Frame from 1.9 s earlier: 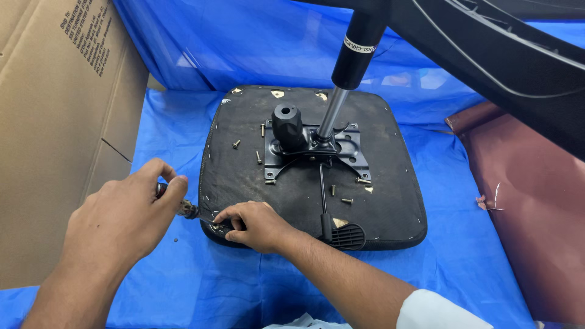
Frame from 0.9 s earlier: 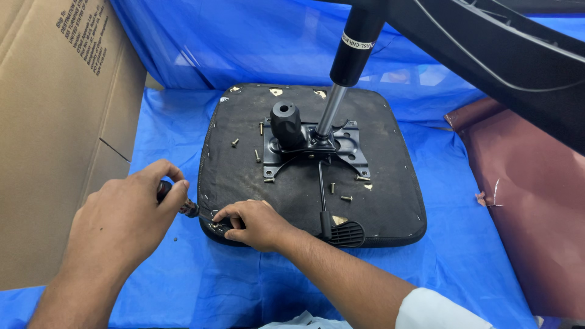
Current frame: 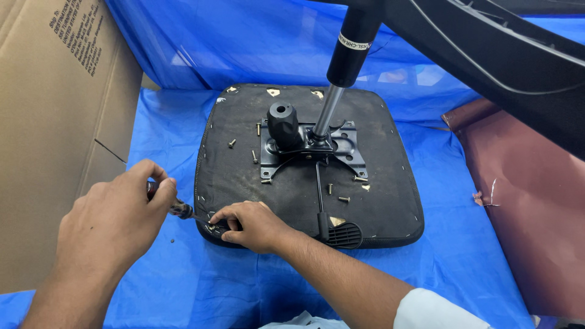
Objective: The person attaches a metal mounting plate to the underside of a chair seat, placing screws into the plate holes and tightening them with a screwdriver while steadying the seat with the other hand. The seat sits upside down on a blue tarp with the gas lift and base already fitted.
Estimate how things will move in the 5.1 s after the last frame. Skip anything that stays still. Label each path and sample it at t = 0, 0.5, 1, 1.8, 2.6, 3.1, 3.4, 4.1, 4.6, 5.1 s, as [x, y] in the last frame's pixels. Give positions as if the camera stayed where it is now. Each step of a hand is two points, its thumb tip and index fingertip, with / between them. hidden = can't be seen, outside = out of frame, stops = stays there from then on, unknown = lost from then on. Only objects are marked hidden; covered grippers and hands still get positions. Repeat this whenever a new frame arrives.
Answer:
left hand: [173, 187]/[158, 190] [171, 198]/[158, 192] [182, 202]/[164, 185] [184, 205]/[168, 186] [175, 192]/[161, 185] [179, 200]/[165, 185] [169, 193]/[156, 192] [184, 200]/[161, 189] [180, 198]/[158, 190] [174, 185]/[154, 194]

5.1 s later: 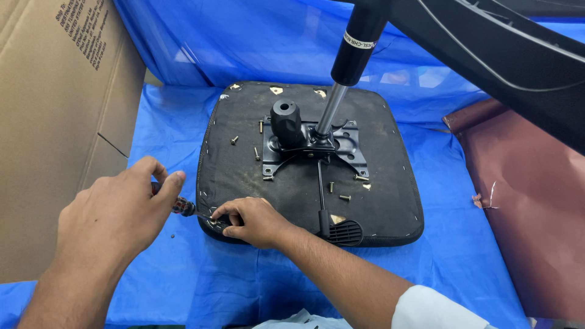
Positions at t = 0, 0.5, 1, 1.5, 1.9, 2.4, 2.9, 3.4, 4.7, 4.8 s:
red and black screwdriver: [178, 204] [179, 202] [180, 198] [185, 198] [185, 198] [182, 199] [181, 201] [179, 201] [183, 192] [184, 193]
left hand: [176, 181]/[157, 190] [175, 185]/[162, 186] [183, 191]/[167, 180] [192, 196]/[186, 178] [190, 196]/[177, 179] [184, 194]/[168, 179] [183, 184]/[161, 181] [174, 180]/[157, 183] [180, 186]/[165, 178] [182, 177]/[170, 180]

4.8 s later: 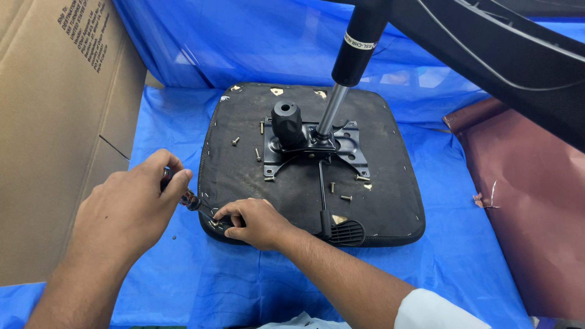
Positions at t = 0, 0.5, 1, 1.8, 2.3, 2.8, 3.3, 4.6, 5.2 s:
left hand: [183, 178]/[171, 182] [186, 191]/[174, 183] [187, 198]/[175, 187] [189, 185]/[178, 180] [188, 201]/[168, 183] [184, 198]/[168, 184] [191, 198]/[174, 177] [188, 189]/[170, 169] [182, 174]/[162, 181]

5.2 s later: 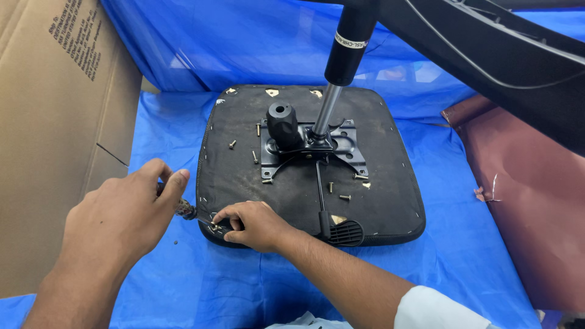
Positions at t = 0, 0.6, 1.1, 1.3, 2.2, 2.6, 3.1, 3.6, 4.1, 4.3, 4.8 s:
left hand: [179, 181]/[160, 188] [188, 189]/[172, 179] [190, 195]/[175, 176] [185, 191]/[169, 182] [185, 190]/[168, 191] [190, 192]/[167, 197] [190, 184]/[176, 196] [186, 195]/[173, 178] [189, 198]/[170, 170] [178, 194]/[162, 185] [186, 196]/[170, 187]

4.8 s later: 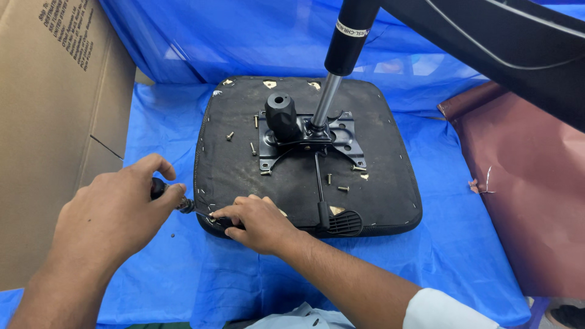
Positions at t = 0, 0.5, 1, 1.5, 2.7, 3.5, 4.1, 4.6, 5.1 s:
red and black screwdriver: [176, 200] [201, 187] [270, 169] [284, 162] [286, 176] [295, 168] [323, 163] [361, 167] [357, 172]
small metal screw: [229, 136] [229, 136] [229, 136] hidden [198, 196] [215, 209] [203, 206] [227, 207] [282, 234]
left hand: [183, 189]/[167, 181] [206, 177]/[194, 176] [199, 133]/[198, 130] [223, 148]/[235, 139] [190, 191]/[195, 192] [210, 206]/[215, 204] [202, 198]/[206, 193] [223, 205]/[229, 202] [281, 233]/[284, 233]
right hand: [228, 235]/[213, 218] [222, 226]/[221, 192] [256, 191]/[260, 190] [265, 184]/[269, 186] [261, 194]/[263, 194] [270, 185]/[269, 184] [290, 176]/[294, 171] [329, 179]/[330, 173] [324, 185]/[326, 177]

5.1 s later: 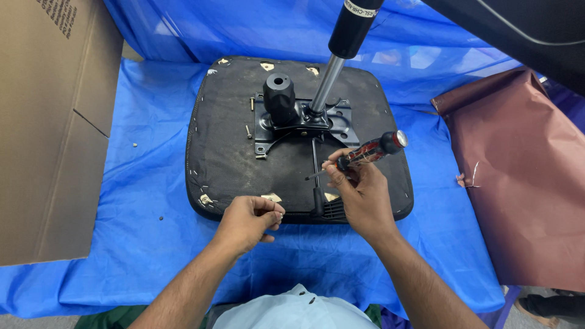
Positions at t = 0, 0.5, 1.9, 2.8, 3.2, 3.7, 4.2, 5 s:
red and black screwdriver: [362, 154] [430, 154] [394, 130] [290, 90] [280, 93] [277, 96] [275, 101] [268, 117]
small metal screw: [280, 217] [285, 209] [261, 147] [263, 146] stops
left hand: [279, 214]/[282, 215] [284, 208]/[288, 208] [261, 148]/[259, 143] [260, 144]/[260, 145] [259, 143]/[260, 145] [259, 144]/[260, 144] [251, 131]/[258, 129] [277, 96]/[267, 89]
right hand: [328, 166]/[330, 159] [395, 172]/[400, 168] [359, 135]/[355, 141] [269, 98]/[276, 112] [261, 104]/[268, 117] [259, 107]/[266, 118] [257, 114]/[266, 123] [263, 145]/[270, 144]

